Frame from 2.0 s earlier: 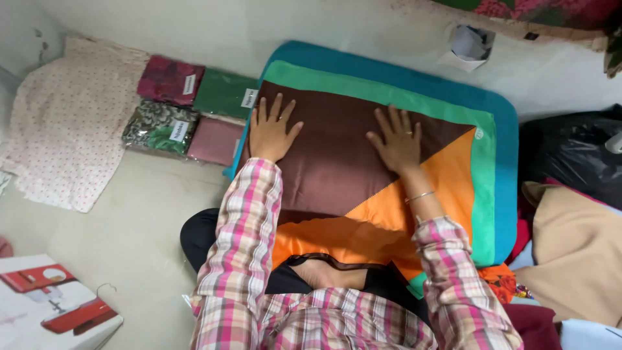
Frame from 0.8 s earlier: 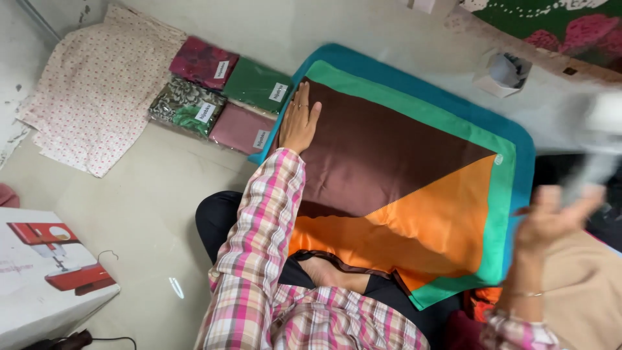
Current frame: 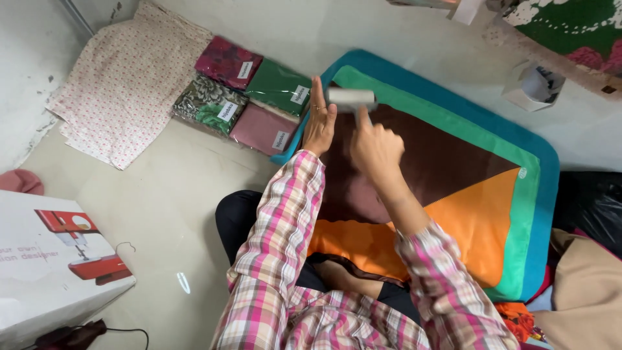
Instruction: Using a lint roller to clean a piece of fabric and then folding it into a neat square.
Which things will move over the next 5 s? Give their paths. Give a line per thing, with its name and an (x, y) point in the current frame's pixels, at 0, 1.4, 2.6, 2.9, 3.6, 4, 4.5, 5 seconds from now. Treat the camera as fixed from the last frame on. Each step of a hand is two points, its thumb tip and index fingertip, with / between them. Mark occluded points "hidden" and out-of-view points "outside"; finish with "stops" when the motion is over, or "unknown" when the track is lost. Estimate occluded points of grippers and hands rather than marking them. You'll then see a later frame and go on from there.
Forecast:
white lint roller with gray handle: (354, 102) (446, 128) (482, 201) (371, 171) (361, 180) (350, 111) (360, 142) (409, 115)
left hand: (334, 104)/(319, 78) (360, 127)/(348, 102) (347, 124)/(339, 100) (320, 132)/(319, 110) (320, 131)/(321, 110) (326, 135)/(323, 112) (336, 140)/(331, 118) (353, 158)/(338, 125)
right hand: (353, 134)/(360, 111) (440, 160)/(452, 143) (497, 245)/(506, 217) (396, 205)/(391, 174) (378, 212)/(380, 182) (357, 144)/(365, 120) (366, 174)/(372, 152) (405, 147)/(417, 127)

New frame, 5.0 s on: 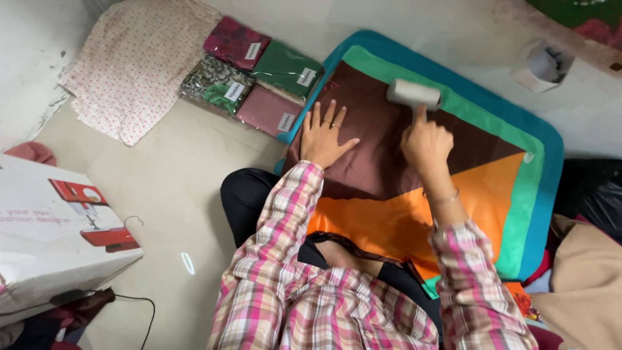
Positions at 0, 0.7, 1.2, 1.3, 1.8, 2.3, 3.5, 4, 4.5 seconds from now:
brown, orange and green satin scarf: (408, 175) (408, 175) (408, 175) (408, 175) (414, 178) (412, 184) (508, 152) (428, 175) (419, 183)
white lint roller with gray handle: (415, 98) (517, 161) (586, 177) (600, 181) outside outside hidden hidden hidden
left hand: (358, 142)/(344, 109) (354, 139)/(342, 105) (351, 137)/(341, 106) (349, 136)/(339, 106) (341, 99)/(329, 75) (340, 75)/(337, 65) outside (330, 101)/(332, 100) (334, 112)/(335, 104)
right hand: (410, 132)/(423, 112) (500, 195)/(524, 170) unknown

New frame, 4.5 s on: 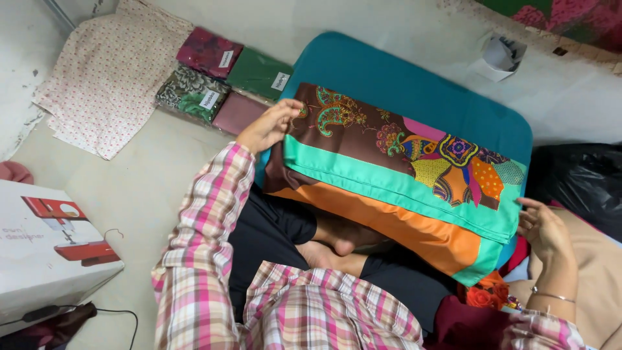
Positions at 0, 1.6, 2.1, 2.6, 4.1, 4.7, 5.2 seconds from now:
brown, orange and green satin scarf: (394, 180) (399, 170) (406, 167) (429, 151) (406, 152) (408, 151) (405, 148)
left hand: (300, 114)/(300, 107) (315, 72)/(311, 58) (298, 70)/(299, 64) (312, 7)/(312, 3) (307, 110)/(315, 113) (345, 129)/(343, 105) (345, 129)/(342, 106)
right hand: (527, 214)/(517, 199) (520, 145)/(523, 140) (577, 190)/(590, 184) outside/(619, 171) (516, 186)/(511, 162) (476, 208)/(496, 196) (477, 215)/(496, 202)

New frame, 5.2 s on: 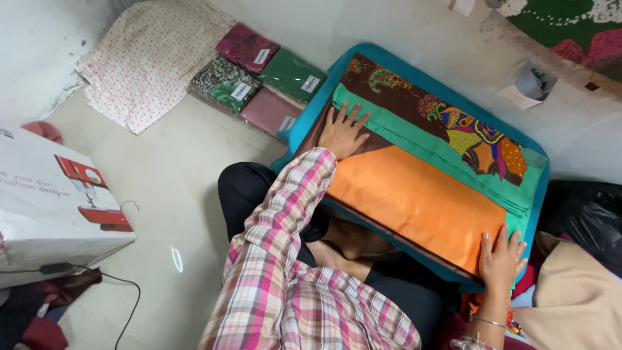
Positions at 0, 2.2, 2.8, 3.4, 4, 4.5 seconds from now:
white lint roller with gray handle: hidden (542, 118) (373, 89) (375, 104) (416, 90) (449, 106)
left hand: (368, 135)/(368, 113) (354, 106)/(347, 93) (352, 110)/(340, 92) (350, 114)/(344, 88) (356, 114)/(345, 90) (382, 101)/(370, 80)
right hand: (486, 234)/(505, 226) (511, 169)/(548, 152) (372, 114)/(381, 96) (372, 128)/(383, 111) (412, 119)/(421, 104) (446, 131)/(458, 119)

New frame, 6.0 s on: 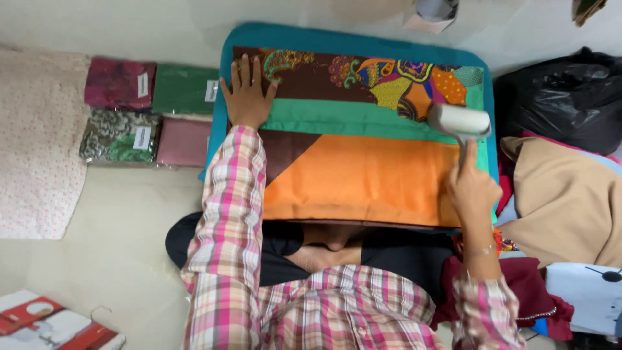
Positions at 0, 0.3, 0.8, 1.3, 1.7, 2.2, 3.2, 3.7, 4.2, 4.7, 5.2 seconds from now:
brown, orange and green satin scarf: (362, 139) (362, 139) (362, 139) (354, 145) (351, 150) (359, 141) (359, 141) (359, 141) (366, 145) (361, 145) (358, 148)
white lint roller with gray handle: (461, 126) (418, 143) (340, 180) (271, 187) (331, 194) (373, 123) (450, 71) outside outside (608, 99) (608, 99)
left hand: (276, 86)/(256, 60) (261, 129)/(254, 105) (253, 138)/(241, 113) (240, 201)/(234, 203) (227, 205)/(211, 204) (324, 141)/(316, 116) (324, 150)/(318, 125) (271, 129)/(287, 113) (243, 116)/(248, 118) (227, 107)/(238, 109) (232, 120)/(239, 123)
right hand: (458, 165)/(474, 138) (433, 185)/(435, 157) (378, 216)/(359, 187) (321, 191)/(291, 190) (379, 217)/(351, 200) (401, 158)/(391, 131) (451, 101)/(461, 83) outside unknown

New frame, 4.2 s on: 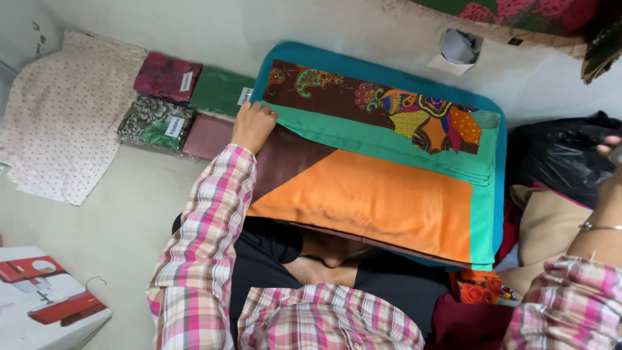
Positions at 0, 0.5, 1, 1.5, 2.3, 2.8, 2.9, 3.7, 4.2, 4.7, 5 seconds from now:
brown, orange and green satin scarf: (374, 160) (369, 158) (366, 161) (364, 162) (361, 166) (380, 139) (383, 131) (379, 131) (404, 146) (367, 178) (364, 175)
white lint roller with gray handle: outside (611, 153) stops
left hand: (267, 116)/(271, 119) (254, 104)/(263, 108) (256, 117)/(262, 121) (251, 161)/(259, 148) (228, 199)/(235, 194) (253, 84)/(253, 85) (258, 73)/(258, 75) (288, 67)/(271, 74) (236, 85)/(237, 74) (264, 113)/(255, 108) (261, 100)/(255, 95)

